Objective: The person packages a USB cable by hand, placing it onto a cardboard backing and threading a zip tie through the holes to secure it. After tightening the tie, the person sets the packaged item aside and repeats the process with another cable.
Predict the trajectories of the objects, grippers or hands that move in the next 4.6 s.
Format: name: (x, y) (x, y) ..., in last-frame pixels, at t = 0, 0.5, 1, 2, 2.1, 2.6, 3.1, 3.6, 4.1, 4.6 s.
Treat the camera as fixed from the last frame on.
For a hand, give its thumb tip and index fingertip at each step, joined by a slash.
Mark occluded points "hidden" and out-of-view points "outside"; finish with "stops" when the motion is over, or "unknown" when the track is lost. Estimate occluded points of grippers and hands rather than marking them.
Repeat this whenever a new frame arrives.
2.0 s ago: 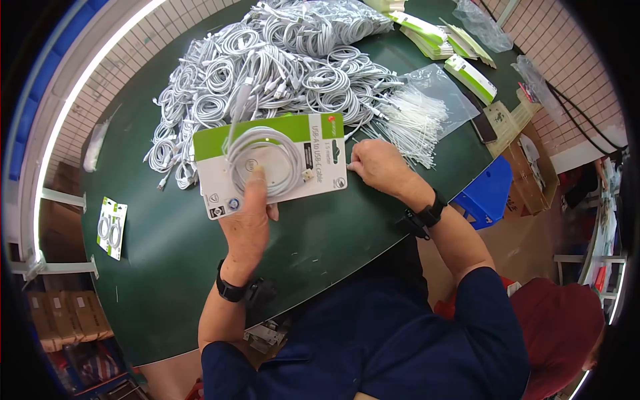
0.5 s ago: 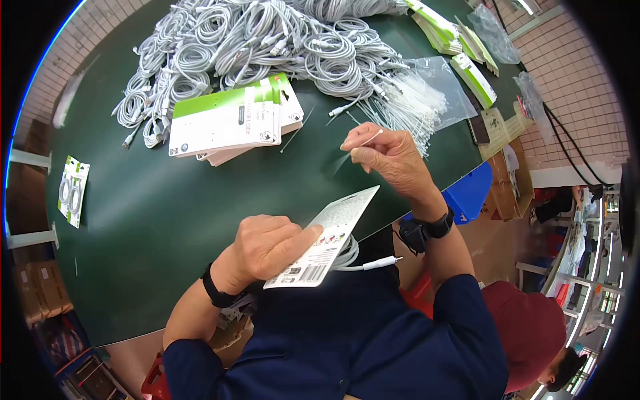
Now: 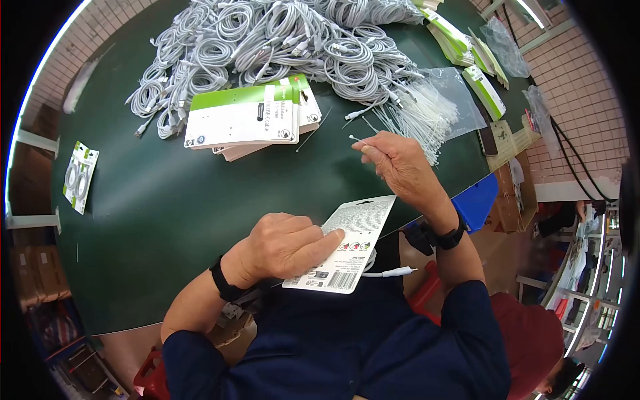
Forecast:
green and white backing card: (343, 245) (352, 274) (351, 282) (351, 277) (351, 274) (317, 147) stops
coiled white USB cable: (371, 263) (398, 305) (400, 311) (402, 303) (403, 299) (319, 153) (327, 149) (323, 149) stops
white zip tie: (362, 142) (373, 187) (362, 231) (350, 238) (352, 226) (341, 213) (331, 203) (322, 194) stops
left hand: (324, 247)/(340, 232) (328, 270)/(348, 255) (326, 275)/(346, 261) (331, 260)/(338, 249) (331, 259)/(342, 244) (311, 159)/(305, 149) (317, 154)/(310, 146) (318, 152)/(304, 140) stops
right hand: (366, 149)/(354, 146) (359, 198)/(367, 184) (349, 240)/(356, 228) (349, 247)/(350, 236) (352, 239)/(348, 228) (354, 206)/(370, 188) (337, 204)/(346, 194) (339, 193)/(348, 185) (336, 193)/(342, 181) (350, 191)/(337, 178)

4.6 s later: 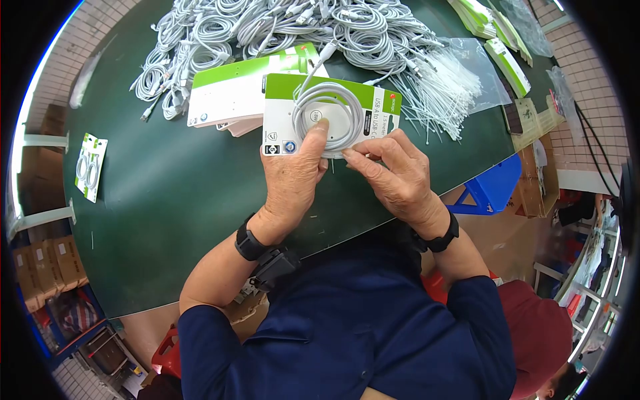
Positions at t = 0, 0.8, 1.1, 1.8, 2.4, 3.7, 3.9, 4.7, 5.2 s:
green and white backing card: (330, 115) (343, 127) (349, 129) (352, 130) (352, 130) (306, 109) (298, 111) stops
coiled white USB cable: (328, 119) (343, 129) (349, 132) (351, 134) (354, 132) (313, 114) (304, 117) (298, 118) (299, 119)
white zip tie: (333, 167) (341, 179) (345, 179) (354, 180) (356, 172) (328, 192) (324, 196) (312, 198) (319, 202)
left hand: (325, 124)/(313, 112) (343, 139)/(338, 128) (348, 140)/(342, 127) (352, 141)/(348, 135) (347, 144)/(347, 135) (298, 128)/(285, 102) (290, 134)/(278, 111) (289, 133)/(271, 105) (290, 135)/(270, 107)
right hand: (364, 166)/(349, 151) (351, 174)/(345, 172) (346, 178)/(351, 169) (351, 173)/(353, 166) (350, 168)/(355, 164) (316, 177)/(322, 176) (306, 187)/(315, 185) (300, 196)/(313, 193) (313, 191)/(314, 182)

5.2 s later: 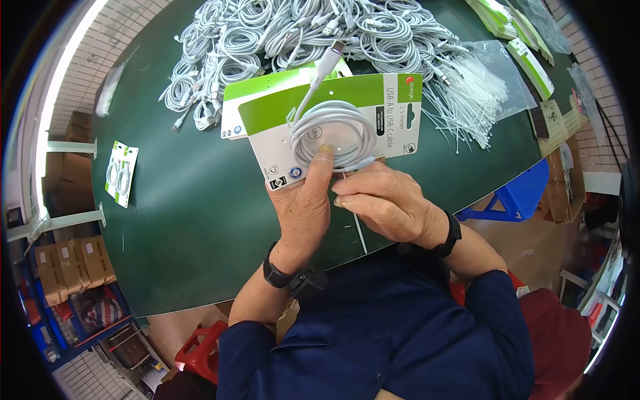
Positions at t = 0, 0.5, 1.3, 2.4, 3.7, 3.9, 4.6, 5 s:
green and white backing card: (334, 127) (347, 131) (346, 128) (344, 131) (359, 137) stops
coiled white USB cable: (333, 134) (349, 138) (345, 132) (348, 136) (359, 142) stops
white zip tie: (354, 215) (367, 188) (363, 147) (360, 174) (367, 174) (365, 175) stops
left hand: (325, 149)/(304, 121) (340, 150)/(330, 129) (340, 145)/(337, 132) (340, 149)/(342, 137) (353, 155)/(352, 142) stops
right hand: (348, 204)/(349, 197) (347, 188)/(365, 179) (370, 168)/(353, 154) (369, 167)/(361, 162) (383, 183)/(380, 172) (380, 187)/(377, 176) (385, 181)/(374, 178) (376, 179)/(370, 168)

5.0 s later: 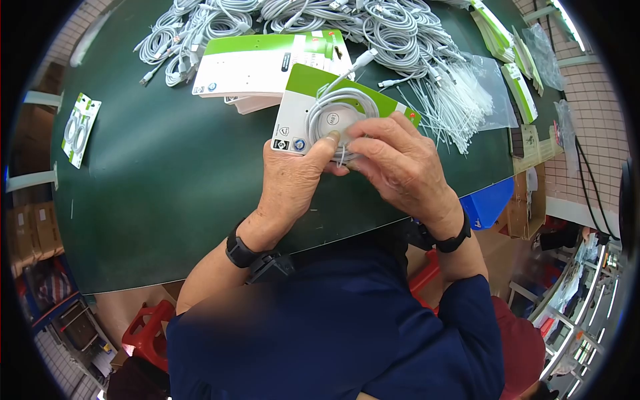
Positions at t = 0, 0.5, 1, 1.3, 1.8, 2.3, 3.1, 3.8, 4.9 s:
green and white backing card: (341, 115) (346, 123) (346, 124) (343, 121) (355, 122) (371, 141) (369, 143) (370, 145) (336, 135)
coiled white USB cable: (343, 120) (347, 130) (347, 131) (348, 134) (351, 131) (365, 150) (364, 153) (367, 150) (329, 142)
white zip tie: (343, 154) (345, 161) (345, 160) (340, 160) (340, 159) (352, 175) (352, 175) hidden hidden
left hand: (334, 132)/(335, 119) (337, 142)/(341, 135) (341, 140)/(341, 133) (334, 140)/(334, 134) (339, 138)/(337, 121) (356, 151)/(351, 124) (353, 153)/(350, 126) (357, 159)/(355, 128) (325, 146)/(325, 135)
right hand: (357, 162)/(355, 149) (354, 162)/(358, 149) (357, 162)/(353, 147) (355, 168)/(351, 164) (459, 98)/(460, 87) (393, 170)/(378, 150) (382, 154)/(366, 134) (364, 160)/(358, 119) (351, 119)/(351, 119)

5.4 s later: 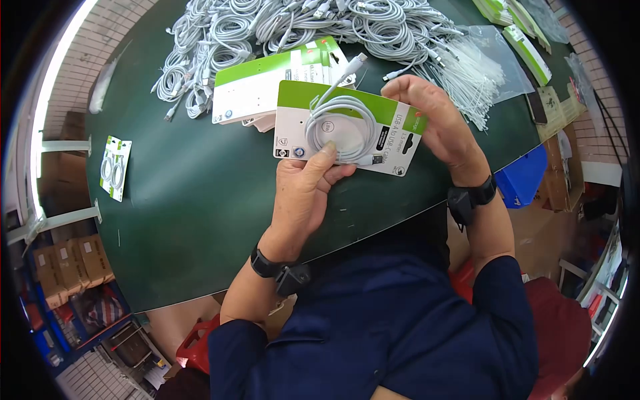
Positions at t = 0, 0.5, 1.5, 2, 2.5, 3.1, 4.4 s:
green and white backing card: (348, 127) (359, 148) (366, 145) (367, 145) (368, 133) (361, 134) (365, 155)
coiled white USB cable: (340, 129) (350, 154) (359, 149) (362, 147) (365, 141) (365, 143) (364, 164)
white zip tie: hidden hidden hidden (359, 123) (358, 116) (351, 117) (344, 138)
white zip tie: (351, 93) (351, 93) (351, 93) (351, 93) (351, 93) (351, 93) (354, 109)
left hand: (329, 145)/(333, 130) (314, 158)/(279, 120) (339, 151)/(350, 118) (340, 149)/(353, 132) (343, 145)/(350, 137) (344, 150)/(349, 140) (342, 168)/(344, 161)
right hand: (398, 91)/(382, 97) (387, 135)/(383, 120) (368, 135)/(378, 123) (377, 139)/(390, 131) (378, 140)/(393, 134) (375, 141)/(378, 132) (363, 108)/(367, 99)

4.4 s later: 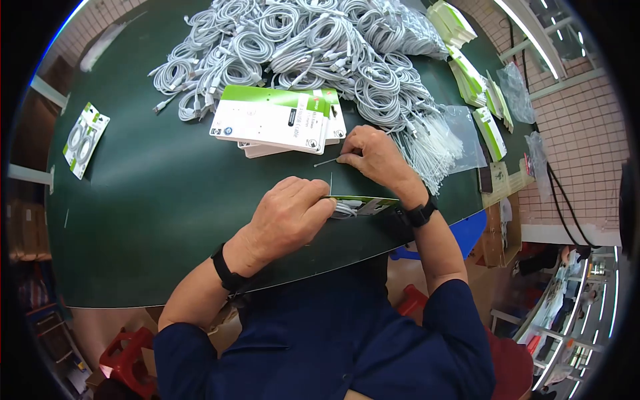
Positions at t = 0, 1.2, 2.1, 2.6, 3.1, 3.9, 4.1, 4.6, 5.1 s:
green and white backing card: (345, 202) (352, 212) (354, 214) (361, 212) (353, 200) stops
coiled white USB cable: (343, 209) (348, 219) (355, 221) (359, 218) (348, 207) stops
white zip tie: (331, 184) (342, 191) (351, 193) (355, 192) (345, 183) (345, 189) stops
white zip tie: (335, 159) (368, 176) (361, 164) (367, 165) (345, 154) (342, 163) stops
left hand: (322, 209)/(329, 204) (331, 215)/(333, 213) (337, 218)/(341, 216) (338, 216)/(348, 214) (325, 205)/(335, 202) stops
right hand: (342, 160)/(347, 153) (364, 168)/(363, 171) (358, 165)/(357, 173) (365, 160)/(363, 164) (345, 148)/(342, 147) (339, 159)/(339, 159) (339, 163)/(339, 162) (336, 172)/(338, 172) (337, 163)/(338, 164)

